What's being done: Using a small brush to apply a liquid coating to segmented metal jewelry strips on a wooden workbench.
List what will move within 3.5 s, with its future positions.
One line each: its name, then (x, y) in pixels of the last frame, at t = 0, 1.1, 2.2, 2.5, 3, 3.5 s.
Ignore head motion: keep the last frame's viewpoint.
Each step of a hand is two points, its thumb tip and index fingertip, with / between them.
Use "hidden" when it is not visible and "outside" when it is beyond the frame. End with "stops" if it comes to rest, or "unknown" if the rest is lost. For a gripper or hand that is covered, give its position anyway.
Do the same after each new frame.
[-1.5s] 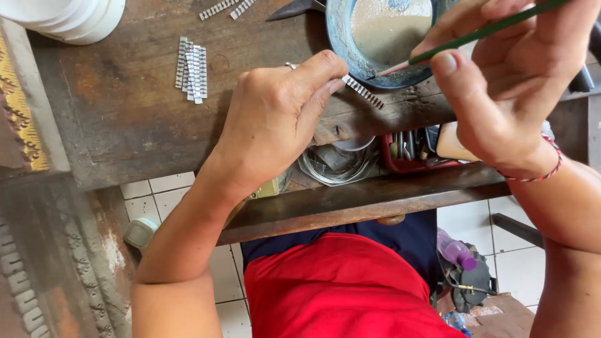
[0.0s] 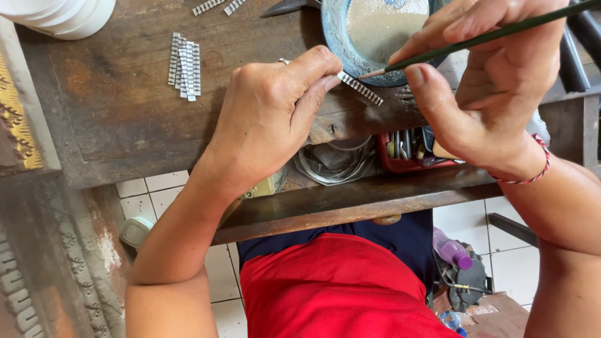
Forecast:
thin green paintbrush: (488, 33) (489, 39) (507, 13) (513, 14) (498, 52) (514, 49)
segmented silver metal strip: (360, 88) (360, 89) (323, 32) (312, 26) (316, 24) (317, 22)
left hand: (334, 77)/(334, 79) (334, 78)/(334, 80) (291, 40)/(295, 51) (282, 36)/(284, 48) (286, 40)/(288, 50) (287, 40)/(290, 54)
right hand: (417, 57)/(468, 32) (414, 60)/(464, 34) (484, 22)/outside (467, 30)/(488, 17) (450, 66)/(473, 49) (449, 66)/(471, 46)

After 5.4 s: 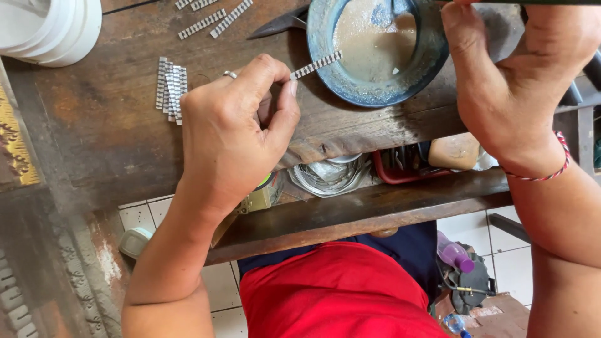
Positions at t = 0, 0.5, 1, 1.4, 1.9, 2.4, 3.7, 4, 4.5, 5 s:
thin green paintbrush: hidden (494, 4) (494, 6) (493, 8) (491, 65) (476, 97) (467, 129) stops
left hand: (286, 82)/(285, 91) (287, 82)/(287, 93) (289, 82)/(288, 93) (290, 84)/(290, 96) (291, 87)/(288, 101) (290, 89)/(285, 105) (288, 97)/(281, 106) stops

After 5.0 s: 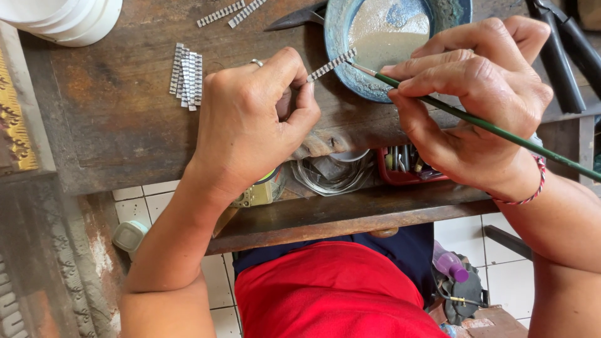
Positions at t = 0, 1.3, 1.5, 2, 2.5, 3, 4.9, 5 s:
segmented silver metal strip: (332, 66) (332, 65) (332, 65) (331, 66) (331, 66) (331, 65) (340, 75) (341, 74)
left hand: (300, 89)/(294, 97) (301, 89)/(294, 96) (300, 90)/(294, 96) (302, 89)/(293, 97) (299, 90)/(293, 96) (300, 90)/(292, 97) (312, 96)/(303, 110) (313, 96)/(303, 108)

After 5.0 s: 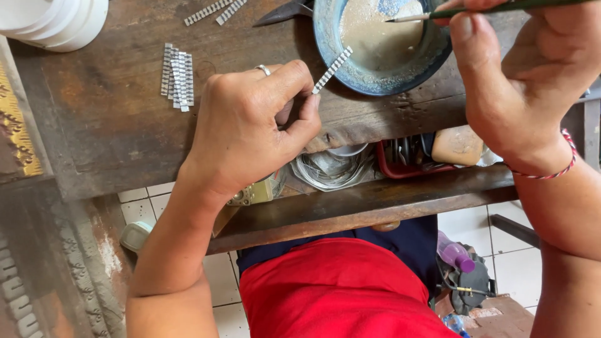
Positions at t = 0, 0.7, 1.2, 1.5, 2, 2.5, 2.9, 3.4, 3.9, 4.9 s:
thin green paintbrush: hidden (484, 93) (484, 91) (477, 87) (470, 89) (465, 93) stops

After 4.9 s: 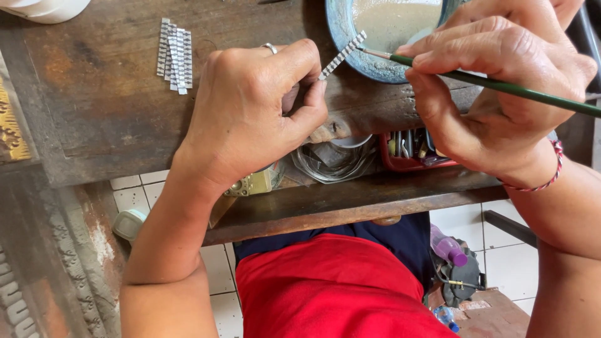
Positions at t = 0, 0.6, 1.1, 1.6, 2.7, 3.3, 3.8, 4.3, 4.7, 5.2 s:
thin green paintbrush: (490, 84) (490, 83) (494, 85) (508, 77) (508, 85) (507, 83) (511, 74) (511, 79) (511, 83) (507, 84)
right hand: (422, 51)/(422, 66) (420, 52)/(418, 64) (419, 54)/(421, 68) (429, 53)/(440, 65) (422, 53)/(424, 67) (421, 51)/(426, 65) (428, 43)/(439, 57) (424, 51)/(435, 59) (425, 51)/(432, 62) (419, 53)/(426, 64)

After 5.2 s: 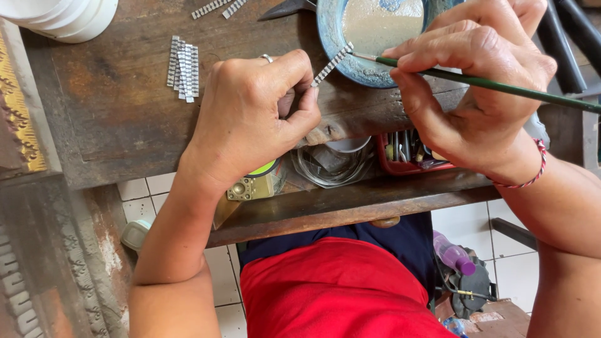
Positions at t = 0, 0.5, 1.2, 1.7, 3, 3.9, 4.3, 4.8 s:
thin green paintbrush: (482, 83) (483, 83) (485, 92) (485, 84) (491, 115) (428, 169) (437, 157) (484, 102)
right hand: (401, 58)/(408, 68) (402, 60)/(410, 71) (402, 63)/(407, 76) (409, 60)/(420, 70) (385, 123)/(395, 125) (365, 142)/(366, 146) (374, 128)/(372, 131) (410, 82)/(427, 86)

